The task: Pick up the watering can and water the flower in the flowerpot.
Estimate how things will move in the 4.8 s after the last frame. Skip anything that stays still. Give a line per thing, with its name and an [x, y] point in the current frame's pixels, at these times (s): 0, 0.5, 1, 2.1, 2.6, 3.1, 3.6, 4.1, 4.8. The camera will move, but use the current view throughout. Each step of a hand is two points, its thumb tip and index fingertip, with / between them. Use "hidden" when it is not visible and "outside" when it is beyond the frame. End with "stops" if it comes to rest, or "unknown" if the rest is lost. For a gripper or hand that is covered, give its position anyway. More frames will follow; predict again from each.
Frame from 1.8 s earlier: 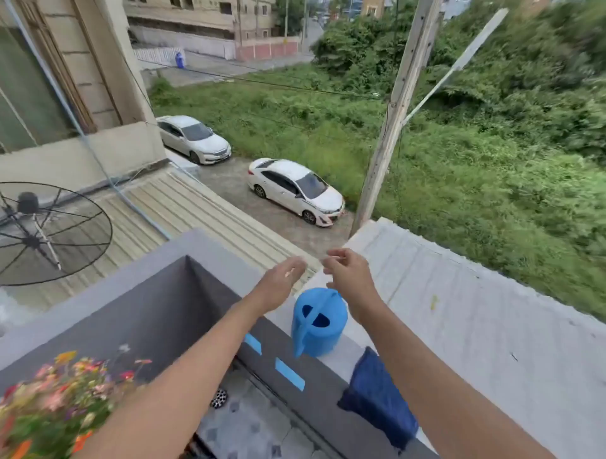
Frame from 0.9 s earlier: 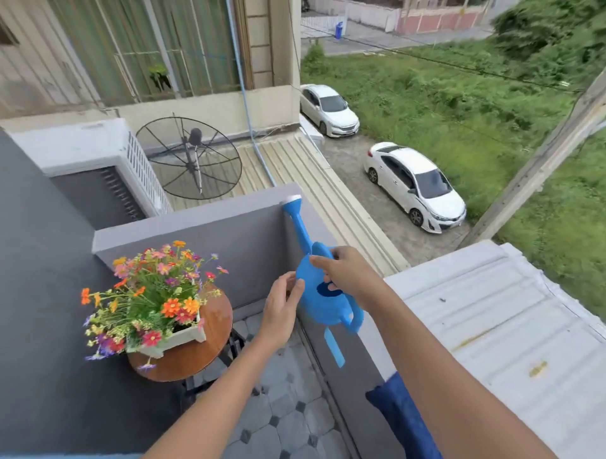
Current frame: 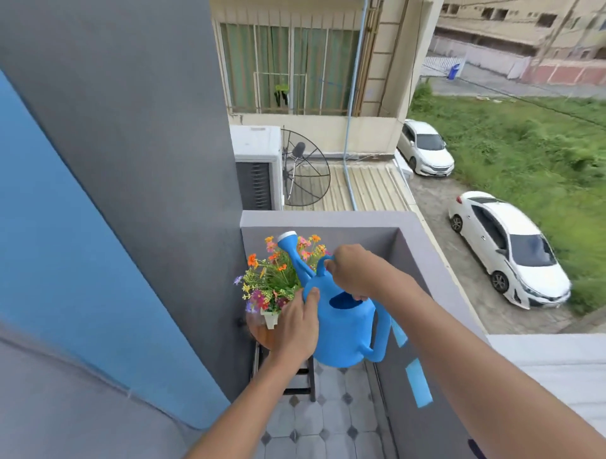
blue watering can: [339, 320] [332, 319] [327, 311] [343, 317] [326, 342] [360, 374] [387, 383] [367, 369] [343, 353]
left hand: [312, 292]/[314, 296] [310, 280]/[320, 301] [306, 271]/[306, 303] [321, 274]/[322, 296] [284, 310]/[287, 301] [322, 340]/[327, 323] [348, 340]/[352, 320] [353, 327]/[342, 340] [324, 319]/[320, 323]
right hand: [345, 264]/[341, 276] [322, 254]/[332, 260] [320, 246]/[329, 252] [338, 251]/[347, 255] [303, 270]/[322, 280] [334, 292]/[355, 306] [370, 299]/[390, 317] [358, 289]/[377, 309] [330, 281]/[349, 301]

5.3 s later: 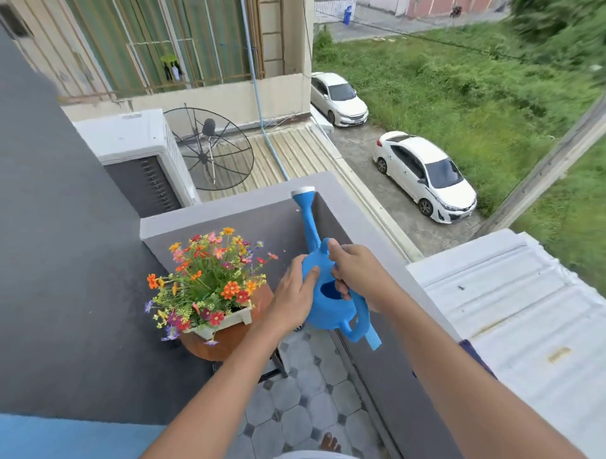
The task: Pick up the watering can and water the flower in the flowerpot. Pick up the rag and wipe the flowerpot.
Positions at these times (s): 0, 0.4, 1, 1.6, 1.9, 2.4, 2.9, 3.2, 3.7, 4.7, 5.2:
blue watering can: [329, 292] [390, 277] [417, 273] [422, 277] stops
dark blue rag: [476, 358] [476, 358] [476, 358] [476, 358] [481, 380] [472, 380] [360, 332] [310, 318] [284, 310] [303, 193] [307, 196]
white flowerpot with colorful flowers: [212, 289] [212, 289] [212, 289] [212, 289] [212, 289] [212, 289] [212, 289] [212, 289] [214, 295] [250, 200] [251, 191]
left hand: [318, 264]/[315, 257] [385, 257]/[382, 264] [417, 249]/[420, 257] [497, 262]/[495, 262] [469, 367]/[456, 349] [465, 368]/[480, 355] [338, 311]/[337, 313] [265, 322]/[269, 323] [235, 312]/[242, 307] [249, 226]/[257, 226] [260, 220]/[270, 220]
right hand: [328, 241]/[328, 263] [413, 250]/[398, 258] [444, 251]/[433, 252] [493, 314]/[490, 307] [499, 394]/[496, 375] [459, 386]/[465, 373] [361, 327]/[372, 342] [311, 314]/[324, 325] [286, 310]/[298, 316] [302, 196]/[300, 195] [303, 188]/[299, 193]

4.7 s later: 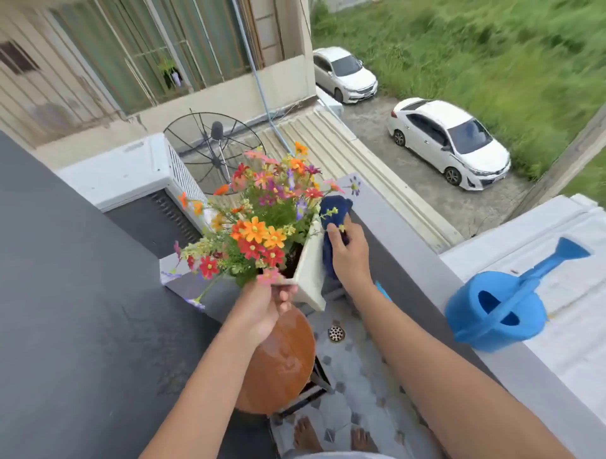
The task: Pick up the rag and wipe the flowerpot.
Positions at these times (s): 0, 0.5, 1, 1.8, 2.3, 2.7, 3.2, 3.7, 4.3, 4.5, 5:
dark blue rag: [333, 227] [344, 240] [320, 252] [326, 264] [357, 217] [354, 228] [352, 217] [328, 213] [322, 221] [339, 228] [349, 254]
white flowerpot with colorful flowers: [270, 232] [267, 221] [251, 204] [250, 202] [274, 204] [265, 203] [263, 205] [241, 199] [249, 201] [256, 203] [261, 212]
left hand: [274, 279]/[284, 281] [286, 272]/[299, 271] [269, 256]/[284, 253] [264, 257]/[274, 254] [293, 263]/[298, 265] [287, 262]/[297, 264] [282, 269]/[290, 273] [276, 262]/[284, 263] [268, 265]/[277, 266] [258, 275]/[265, 273] [215, 279]/[226, 268]
right hand: [332, 228]/[329, 226] [333, 226]/[329, 232] [310, 248]/[304, 240] [316, 253]/[313, 243] [348, 205]/[348, 197] [337, 235]/[334, 226] [344, 196]/[333, 199] [313, 196]/[307, 187] [320, 196]/[314, 191] [325, 184]/[319, 193] [324, 211]/[316, 211]

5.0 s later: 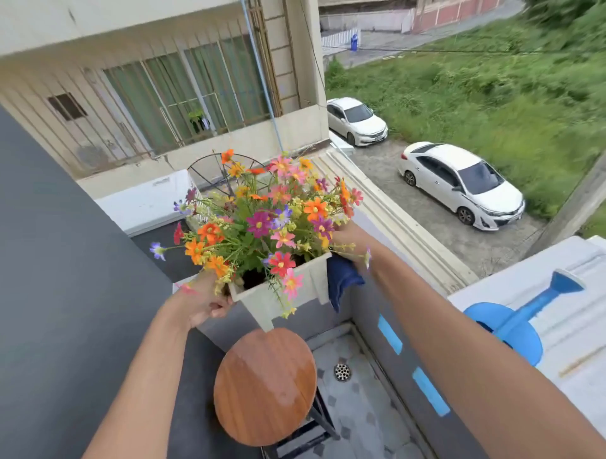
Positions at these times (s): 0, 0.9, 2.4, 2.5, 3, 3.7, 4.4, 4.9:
dark blue rag: [343, 277] [304, 291] [324, 268] [311, 275] [312, 272] [329, 253] [346, 261] [358, 274]
white flowerpot with colorful flowers: [270, 241] [271, 226] [264, 228] [259, 226] [252, 210] [265, 223] [270, 226] [281, 244]
left hand: [223, 297]/[232, 287] [282, 263]/[289, 278] [265, 262]/[281, 274] [268, 266]/[283, 275] [255, 248]/[274, 254] [268, 261]/[283, 269] [245, 250]/[255, 268] [234, 255]/[244, 281]
right hand: [323, 239]/[316, 239] [298, 258]/[319, 271] [320, 259]/[323, 247] [315, 250]/[309, 256] [309, 261]/[314, 245] [324, 243]/[319, 240] [335, 213]/[327, 215] [328, 250]/[332, 249]

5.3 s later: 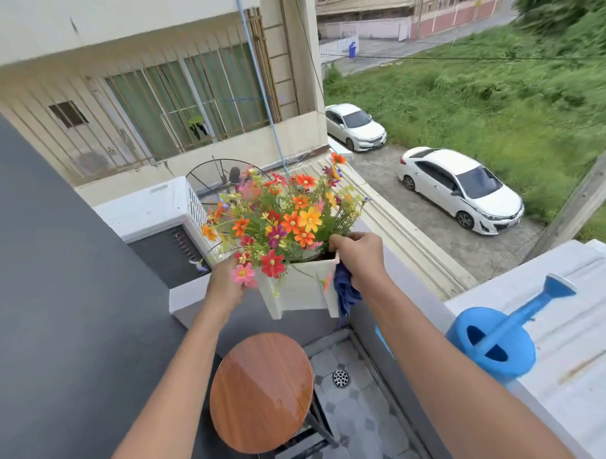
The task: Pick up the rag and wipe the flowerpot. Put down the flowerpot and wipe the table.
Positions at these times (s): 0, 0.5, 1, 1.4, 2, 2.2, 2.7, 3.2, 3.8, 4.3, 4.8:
dark blue rag: [346, 288] [318, 290] [336, 252] [309, 271] [318, 259] [334, 263] [348, 276] [319, 308] [272, 333] [226, 389] [248, 367]
white flowerpot with colorful flowers: [287, 238] [276, 232] [270, 235] [253, 223] [255, 234] [257, 234] [274, 243] [235, 254] [171, 255] [173, 282] [183, 299]
left hand: [241, 272]/[247, 279] [295, 266]/[294, 287] [278, 274]/[291, 289] [269, 264]/[280, 277] [265, 273]/[276, 288] [263, 278]/[276, 291] [248, 293]/[247, 306] [217, 306]/[227, 323] [175, 303]/[186, 307] [177, 327]/[182, 332] [181, 326]/[182, 334]
right hand: [328, 248]/[338, 249] [312, 254]/[324, 262] [330, 241]/[331, 225] [297, 282]/[303, 254] [317, 247]/[323, 224] [334, 257]/[339, 238] [342, 230]/[329, 223] [314, 272]/[296, 266] [272, 317]/[256, 315] [236, 394]/[231, 384] [263, 383]/[255, 367]

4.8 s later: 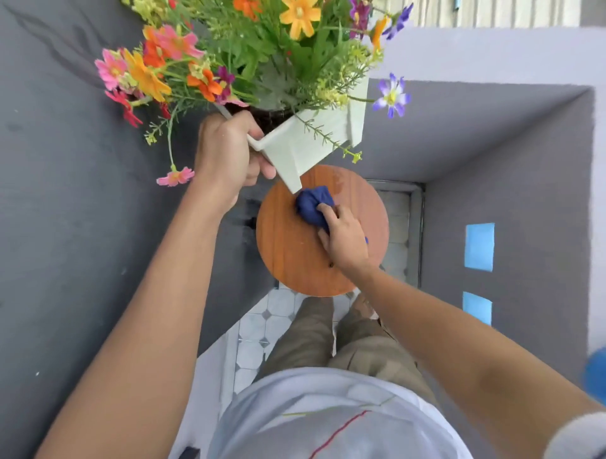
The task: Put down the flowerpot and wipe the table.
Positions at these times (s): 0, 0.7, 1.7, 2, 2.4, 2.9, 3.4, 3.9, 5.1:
dark blue rag: [315, 206] [276, 240] [332, 182] [273, 231] [326, 187] [304, 282] [336, 236] [367, 207] [328, 183]
white flowerpot with colorful flowers: [270, 80] [281, 58] [270, 79] [272, 87] [277, 96] [287, 113] [291, 127] [302, 134] [285, 109]
left hand: [254, 135]/[254, 155] [255, 110]/[263, 130] [248, 115]/[248, 131] [250, 119]/[251, 133] [255, 127]/[261, 144] [263, 145]/[271, 164] [274, 160]/[285, 182] [283, 166]/[289, 185] [265, 135]/[268, 154]
right hand: [326, 234]/[323, 210] [288, 260]/[268, 240] [320, 189]/[332, 166] [274, 246]/[267, 224] [327, 196]/[322, 173] [315, 294]/[301, 277] [343, 253]/[335, 229] [374, 219]/[373, 196] [331, 193]/[326, 172]

